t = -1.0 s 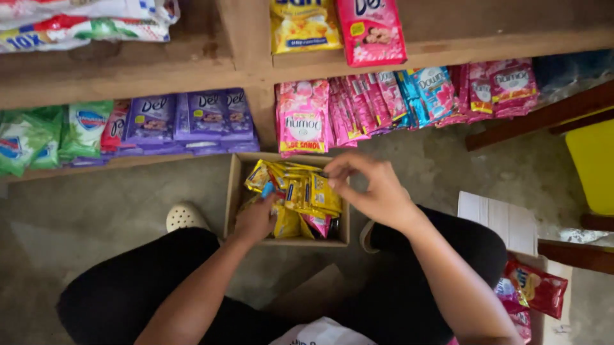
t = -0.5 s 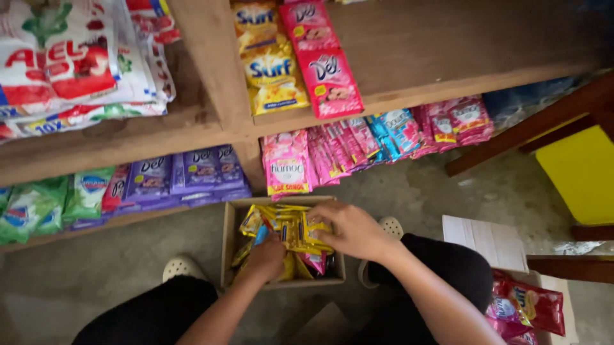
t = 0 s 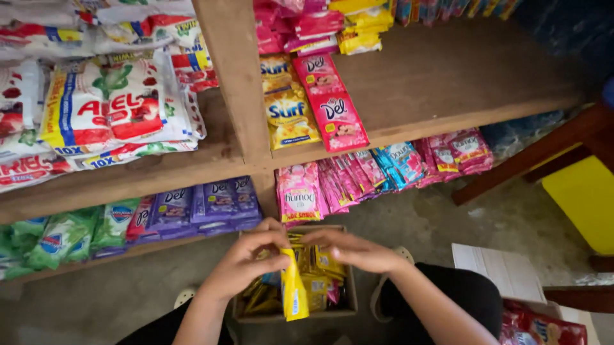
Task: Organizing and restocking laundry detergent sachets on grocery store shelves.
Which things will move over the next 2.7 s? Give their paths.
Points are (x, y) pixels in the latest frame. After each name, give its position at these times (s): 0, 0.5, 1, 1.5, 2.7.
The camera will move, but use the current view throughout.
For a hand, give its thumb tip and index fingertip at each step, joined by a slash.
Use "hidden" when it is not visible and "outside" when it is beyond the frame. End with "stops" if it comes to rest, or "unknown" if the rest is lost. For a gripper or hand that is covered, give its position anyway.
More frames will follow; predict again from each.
strip of yellow Surf sachets: (294, 287) (250, 266) (288, 243) (330, 232) (311, 230)
left hand: (288, 266)/(288, 255) (234, 232)/(250, 230) (233, 213)/(234, 215) (279, 227)/(282, 227) (276, 218)/(271, 219)
right hand: (328, 259)/(305, 239) (290, 288)/(286, 250) (349, 228)/(339, 219) (380, 186)/(365, 182) (353, 217)/(358, 208)

